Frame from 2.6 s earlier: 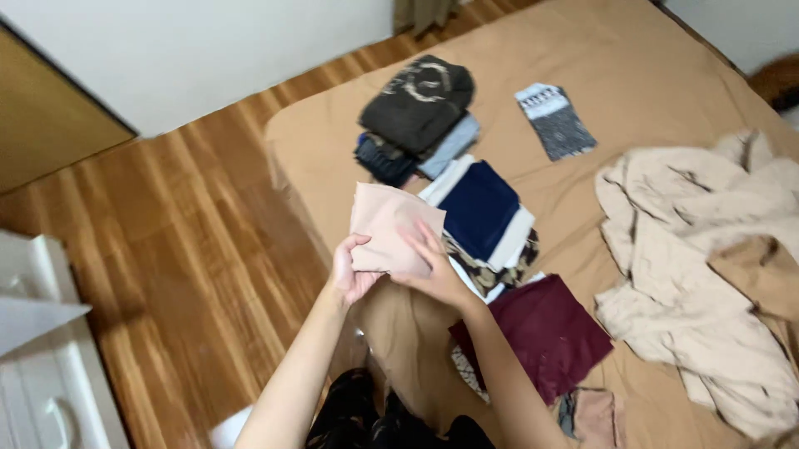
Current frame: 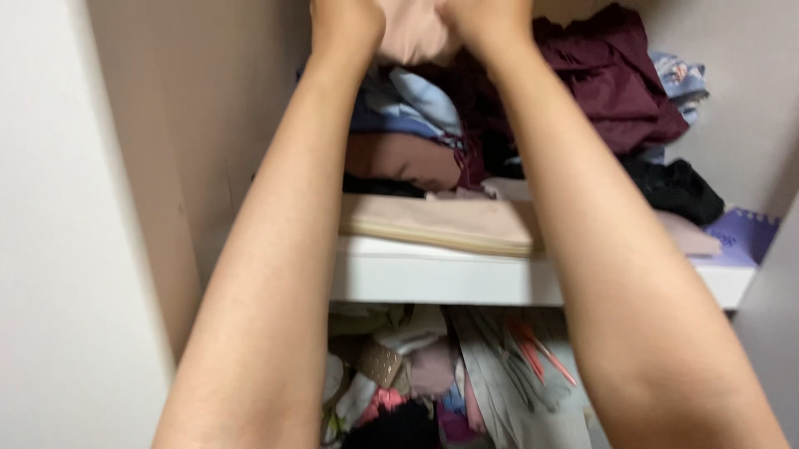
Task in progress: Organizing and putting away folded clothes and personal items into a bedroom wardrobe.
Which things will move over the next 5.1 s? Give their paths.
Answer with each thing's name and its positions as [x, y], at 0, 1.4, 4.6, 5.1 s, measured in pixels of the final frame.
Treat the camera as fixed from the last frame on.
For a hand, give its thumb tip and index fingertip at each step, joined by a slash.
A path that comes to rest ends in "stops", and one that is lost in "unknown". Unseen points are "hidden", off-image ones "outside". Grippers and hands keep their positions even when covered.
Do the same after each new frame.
folded pale pink cloth: [412, 31] [424, 92] [361, 86] [409, 106]
dark periwinkle blue cloth: [381, 118] [381, 118] [421, 127] hidden
left hand: [379, 51]/[378, 11] [401, 88]/[396, 75] [339, 75]/[338, 81] [359, 118]/[383, 105]
right hand: [447, 1]/outside [434, 124]/[430, 96] [440, 118]/[432, 98] unknown

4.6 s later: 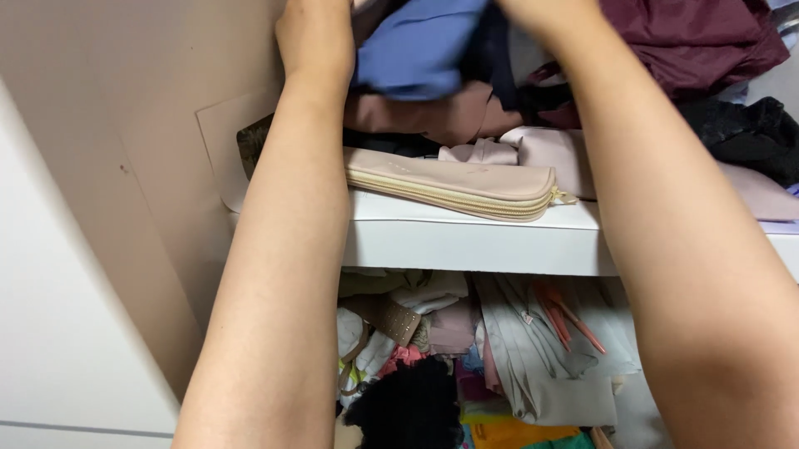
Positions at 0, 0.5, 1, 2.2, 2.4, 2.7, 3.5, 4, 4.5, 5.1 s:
folded pale pink cloth: [365, 12] [420, 34] [320, 69] [276, 98] [276, 98] [276, 98] hidden hidden hidden hidden
dark periwinkle blue cloth: [418, 50] hidden hidden outside outside outside hidden hidden hidden hidden
left hand: outside/[335, 6] [360, 51]/[388, 33] [393, 99]/[403, 79] outside outside outside unknown

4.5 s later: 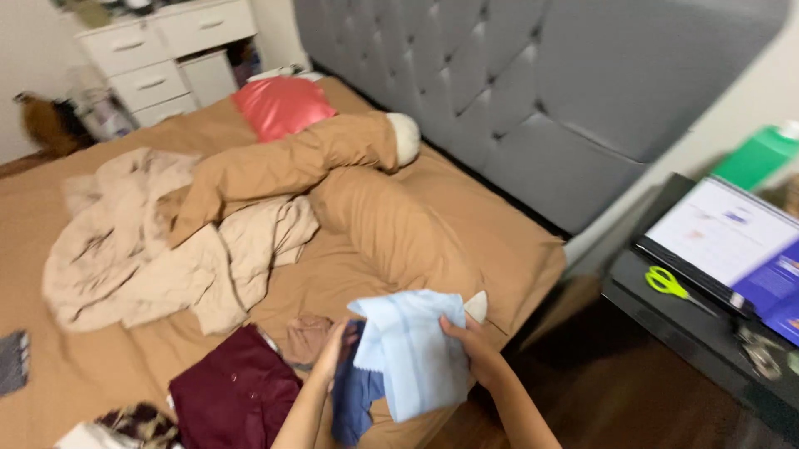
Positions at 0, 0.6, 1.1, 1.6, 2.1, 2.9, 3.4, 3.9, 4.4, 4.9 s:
light blue cloth: [412, 349] [366, 313] [344, 320] [325, 319] [329, 322] [321, 338] [320, 334] [322, 290] [325, 327] [319, 383]
dark periwinkle blue cloth: [355, 389] [369, 368] stops
left hand: [343, 320]/[362, 319] [338, 308]/[330, 300] [320, 289]/[318, 282] [306, 278]/[296, 279] [308, 271]/[314, 262] [308, 356]/[305, 345] [296, 330]/[323, 324] [347, 352]/[345, 301] [297, 332]/[279, 315] [309, 405]/[310, 369]
right hand: [441, 317]/[434, 310] [414, 294]/[414, 300] [341, 295]/[340, 256] [315, 284]/[311, 277] [308, 312]/[303, 256] [339, 301]/[329, 288] [352, 390]/[313, 386] [335, 305]/[333, 284] [354, 286]/[327, 296] [362, 320]/[358, 308]

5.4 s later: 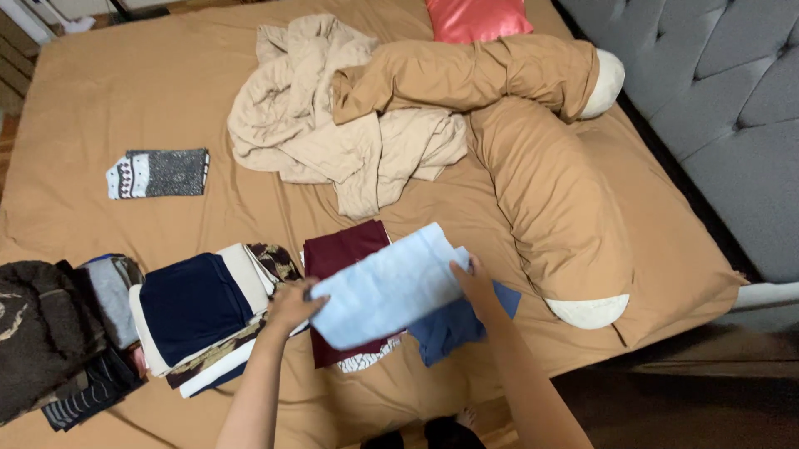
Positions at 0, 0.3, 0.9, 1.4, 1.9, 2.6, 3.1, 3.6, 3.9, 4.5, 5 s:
light blue cloth: [390, 287] [343, 299] stops
dark periwinkle blue cloth: [459, 324] [459, 324] [453, 308] [508, 285] [469, 311] [403, 257] [368, 233] [367, 317] [360, 305] [357, 287] [368, 287]
left hand: [328, 301]/[320, 290] [366, 316]/[354, 300] [410, 321]/[406, 311] [485, 281]/[473, 247] [373, 275]/[367, 264] [265, 214]/[251, 201] [232, 251]/[205, 238] [286, 405]/[284, 398] [260, 339]/[249, 323] [313, 334]/[291, 362] [294, 350]/[294, 347]
right hand: [450, 271]/[451, 265] [462, 304]/[465, 298] [462, 278]/[459, 274] [504, 250]/[498, 252] [510, 261]/[499, 219] [493, 159]/[474, 141] [509, 208]/[478, 190] [495, 295]/[482, 296] [451, 239]/[447, 233] [443, 307]/[438, 311] [447, 283]/[446, 275]

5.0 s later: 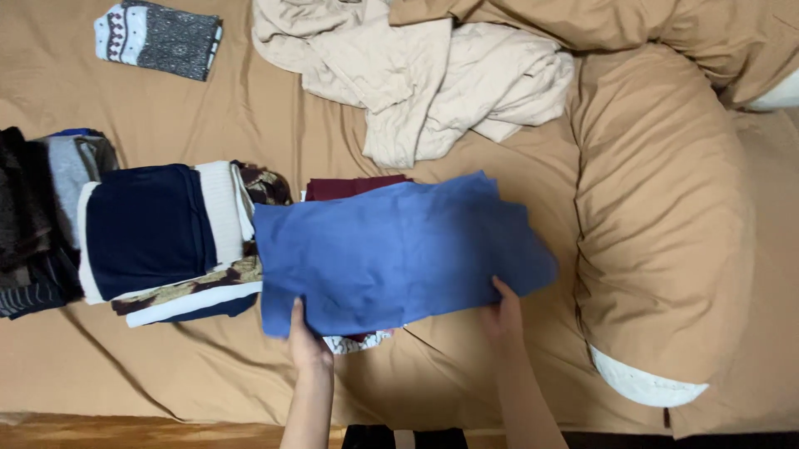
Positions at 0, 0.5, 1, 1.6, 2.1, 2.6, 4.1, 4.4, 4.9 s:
dark periwinkle blue cloth: [399, 259] [466, 231] [459, 238] [453, 279] [375, 223] [370, 272] [371, 241] [375, 234] [379, 259]
left hand: [298, 301]/[300, 294] [543, 298]/[525, 242] [435, 267]/[421, 268] [442, 280]/[447, 252] [296, 228]/[304, 214] [313, 345]/[329, 321] [323, 258]/[289, 262] [326, 257]/[294, 269] [325, 280]/[295, 280]
right hand: [494, 276]/[494, 264] [487, 295]/[481, 285] [494, 287]/[483, 285] [462, 285]/[437, 248] [458, 250]/[434, 227] [451, 321]/[429, 311] [451, 244]/[448, 258] [410, 239]/[411, 247] [413, 275]/[421, 279]

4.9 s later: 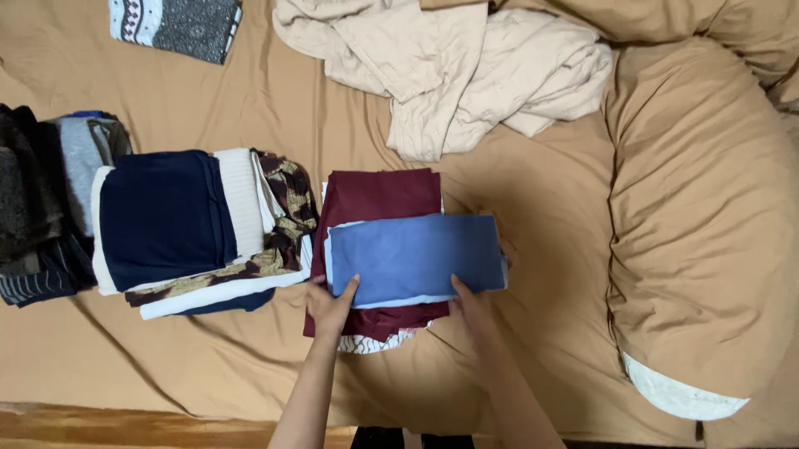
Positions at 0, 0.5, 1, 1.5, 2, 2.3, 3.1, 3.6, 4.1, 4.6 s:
light blue cloth: [406, 301] [330, 258] [307, 277] hidden hidden hidden hidden hidden hidden hidden
dark periwinkle blue cloth: [415, 258] [418, 253] [420, 255] [352, 332] outside outside hidden hidden hidden hidden
left hand: [358, 280]/[324, 279] [362, 271]/[336, 276] [371, 294]/[355, 266] [229, 448]/[230, 366] outside unknown
right hand: [453, 277]/[458, 280] [418, 273]/[420, 286] [435, 261]/[424, 252] [491, 300]/[447, 254] outside outside unknown

